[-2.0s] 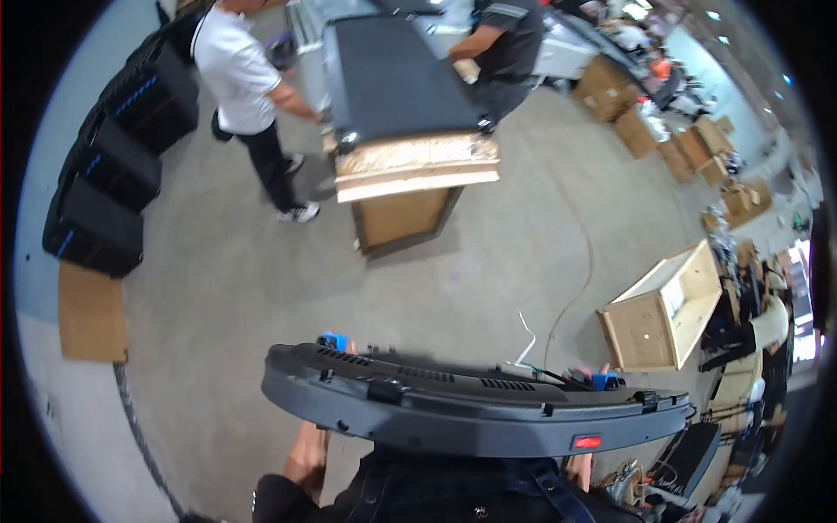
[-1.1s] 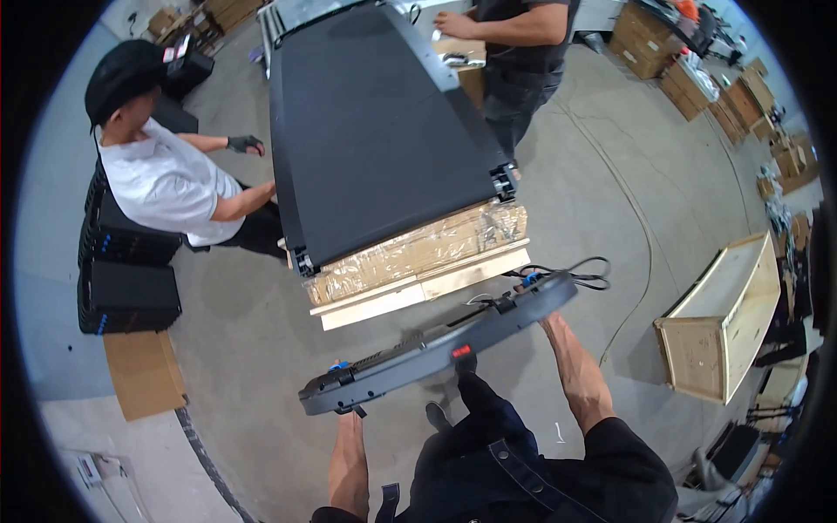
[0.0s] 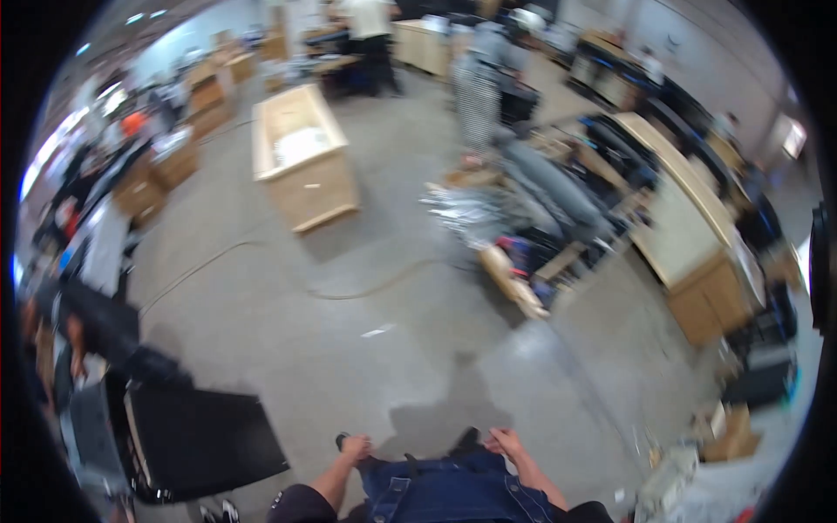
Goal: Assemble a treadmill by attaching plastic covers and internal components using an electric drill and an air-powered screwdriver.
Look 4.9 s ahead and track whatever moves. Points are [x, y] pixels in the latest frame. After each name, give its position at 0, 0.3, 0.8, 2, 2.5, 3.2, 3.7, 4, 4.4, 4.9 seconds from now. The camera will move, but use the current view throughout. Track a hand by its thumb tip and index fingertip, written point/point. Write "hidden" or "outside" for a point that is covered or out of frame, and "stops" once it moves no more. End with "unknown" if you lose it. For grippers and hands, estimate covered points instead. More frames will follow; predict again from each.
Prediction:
long black strip: hidden hidden hidden [582, 196] [625, 216] [659, 210] [619, 158] [608, 148] [607, 167] hidden
treadmill deck with belt: hidden hidden [530, 98] [530, 98] [530, 98] [530, 98] [567, 167] [557, 159] [574, 163] [575, 180]
left hand: [369, 437]/[371, 440] [464, 392]/[463, 399] [538, 346]/[536, 354] [631, 328]/[625, 337] [619, 273]/[620, 279] [626, 181]/[624, 186] [613, 126]/[605, 130] [604, 115]/[596, 119] [619, 137]/[614, 139] [623, 177]/[618, 181]
right hand: [493, 430]/[492, 433] [569, 434]/[565, 436] [613, 336]/[610, 341] [592, 219]/[593, 212] [648, 236]/[645, 233] [688, 237]/[687, 235] [631, 170]/[623, 171] [621, 168]/[613, 164] [616, 176]/[608, 172] [618, 185]/[618, 190]

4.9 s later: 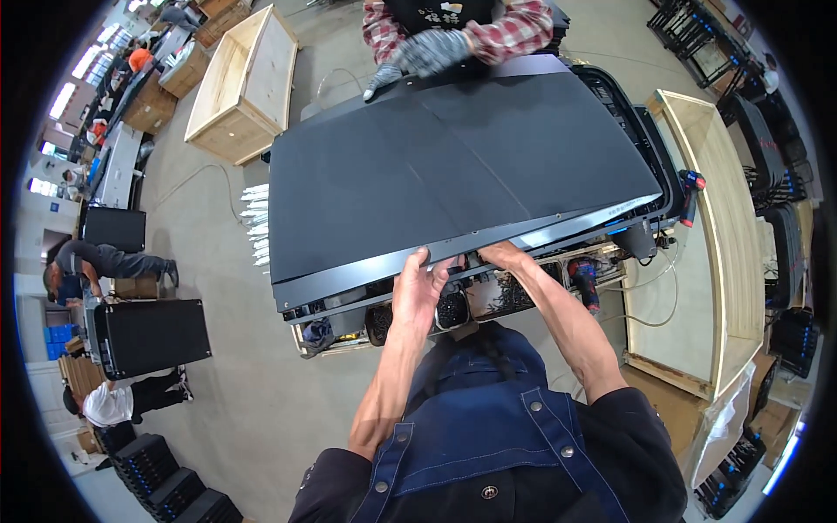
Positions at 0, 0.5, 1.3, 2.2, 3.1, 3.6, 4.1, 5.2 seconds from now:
black air screwdriver: hidden hidden hidden hidden [664, 260] [711, 257] [713, 291] [590, 242]
left hand: [422, 249]/[429, 244] [407, 260]/[422, 250] [408, 275]/[420, 283] [364, 289]/[370, 279] [424, 338]/[427, 347] [423, 337]/[420, 337] [418, 323]/[415, 322] [472, 301]/[473, 293]
right hand: [462, 239]/[461, 248] [605, 218]/[601, 212] [634, 198]/[639, 213] [631, 208]/[631, 208] [652, 256]/[654, 255] [710, 248]/[708, 249] [731, 275]/[719, 269] [600, 225]/[581, 195]

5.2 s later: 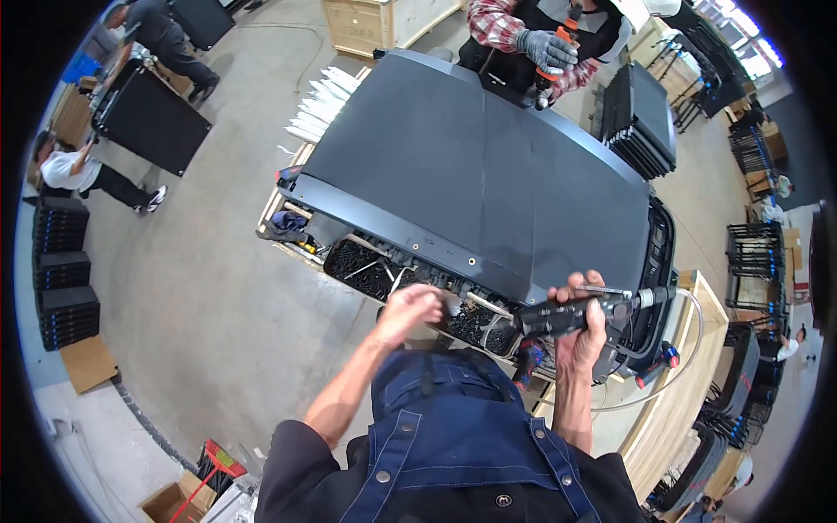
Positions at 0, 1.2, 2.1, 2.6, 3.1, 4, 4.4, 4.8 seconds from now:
treadmill deck with belt: [484, 177] [484, 177] [470, 179] [466, 171] [450, 173] [432, 177] [452, 187] [472, 191]
black air screwdriver: [573, 315] [554, 305] [523, 238] [535, 258] [543, 237] [543, 239] [531, 240] [527, 239]
left hand: [430, 295]/[435, 290] [477, 301]/[482, 301] [349, 219]/[374, 214] [384, 216]/[384, 207] [386, 217]/[384, 207] [441, 261]/[451, 263] [466, 268]/[471, 261] [458, 262]/[466, 258]
right hand: [593, 307]/[592, 274] [569, 294]/[578, 275] [469, 251]/[478, 223] [471, 266]/[483, 242] [490, 249]/[503, 218] [476, 246]/[494, 210] [472, 249]/[490, 216] [479, 251]/[498, 218]

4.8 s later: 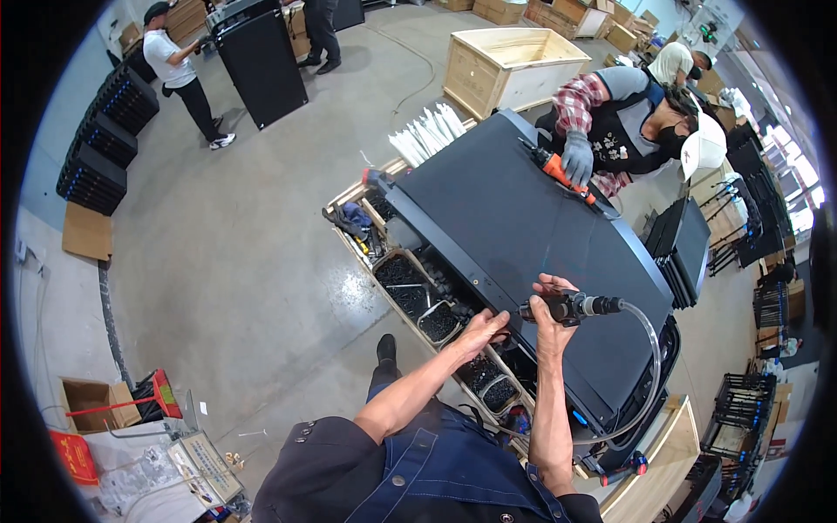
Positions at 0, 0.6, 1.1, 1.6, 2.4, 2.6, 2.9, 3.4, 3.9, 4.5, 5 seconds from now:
flat silver wrench: [405, 285] hidden hidden hidden hidden hidden hidden [397, 284] [399, 311] [402, 349] [437, 392]
small black nut: hidden hidden hidden hidden hidden hidden hidden hidden hidden [432, 338] [474, 356]
left hand: [500, 309]/[504, 311] [411, 231]/[433, 234] [420, 223]/[433, 226] [423, 224]/[436, 229] [423, 227]/[434, 231] [421, 225]/[438, 231] [412, 231]/[432, 234] [428, 284]/[427, 290] [416, 295]/[418, 282] [412, 331]/[422, 322] [466, 357]/[465, 359]
right hand: [534, 298]/[555, 279] [512, 307]/[533, 290] [512, 310]/[536, 294] [515, 308]/[537, 292] [526, 298]/[546, 279] [534, 297]/[554, 279] [534, 299]/[556, 281] [521, 322]/[555, 308] [432, 340]/[437, 336] [441, 334]/[438, 332] [478, 364]/[480, 352]

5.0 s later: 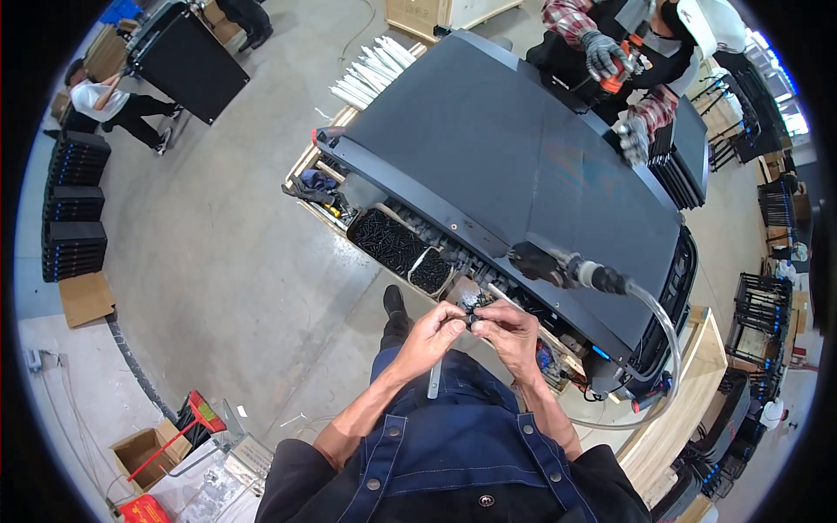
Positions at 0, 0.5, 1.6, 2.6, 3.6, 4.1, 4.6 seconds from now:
black air screwdriver: [560, 268] [560, 268] [573, 233] [556, 238] [563, 241] [563, 275] [570, 254]
flat silver wrench: [437, 366] [481, 395] [469, 322] [477, 293] [488, 293] [422, 270] [395, 259]
small black nut: [471, 318] [501, 345] hidden hidden hidden hidden hidden
left hand: [461, 321]/[463, 320] [494, 349]/[489, 336] [484, 277]/[487, 283] [503, 259]/[503, 260] [501, 262]/[508, 266] [412, 273]/[409, 273] [478, 268]/[493, 265]
right hand: [476, 327]/[477, 312] [514, 345]/[498, 337] [537, 248]/[567, 194] [530, 254]/[550, 220] [530, 251]/[553, 207] [536, 252]/[561, 236] [530, 245]/[552, 233]

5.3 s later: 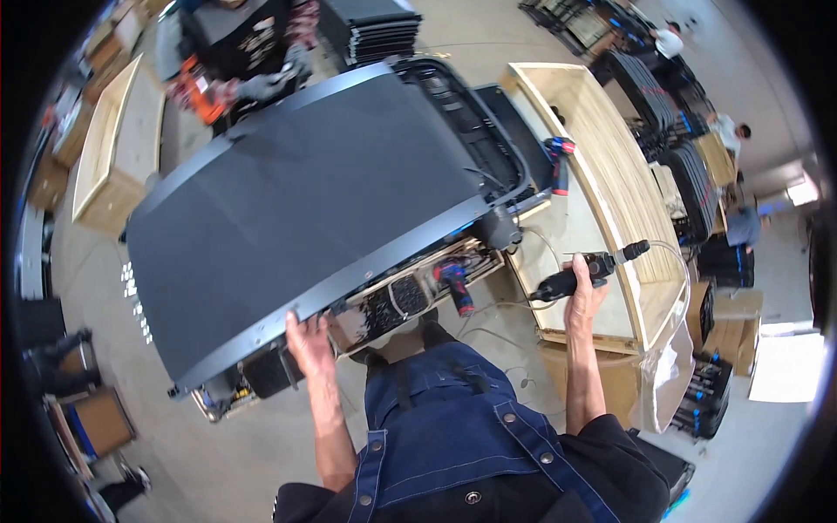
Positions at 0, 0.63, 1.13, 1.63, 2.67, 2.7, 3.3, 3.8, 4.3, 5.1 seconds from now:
treadmill deck with belt: [307, 216] [294, 221] [299, 229] [290, 231] stops
black air screwdriver: [582, 273] [547, 224] [539, 220] [539, 220] [539, 220] [539, 220] [539, 220] hidden hidden hidden
orange air screwdriver: hidden [499, 247] [499, 247] [521, 245] [614, 278] [625, 281] [592, 311] [581, 260] [583, 219] [531, 187]
handful of black screws: hidden hidden hidden hidden [361, 332] [362, 329] [367, 327] [455, 311] [482, 273] [475, 220]
left hand: [287, 316]/[294, 308] [266, 322]/[277, 318] [262, 334]/[272, 331] [367, 333]/[358, 332] [362, 337]/[362, 322] [363, 334]/[364, 321] [369, 325]/[372, 322] [446, 299]/[458, 302] [477, 266]/[482, 264] [468, 224]/[486, 226]
right hand: [577, 254]/[582, 257] [537, 232]/[542, 222] [509, 272]/[511, 269] [507, 250]/[508, 246] [643, 268]/[634, 258] [651, 271]/[637, 259] [603, 303]/[600, 268] [581, 253]/[570, 226] [581, 213]/[571, 196] [495, 202]/[504, 172]

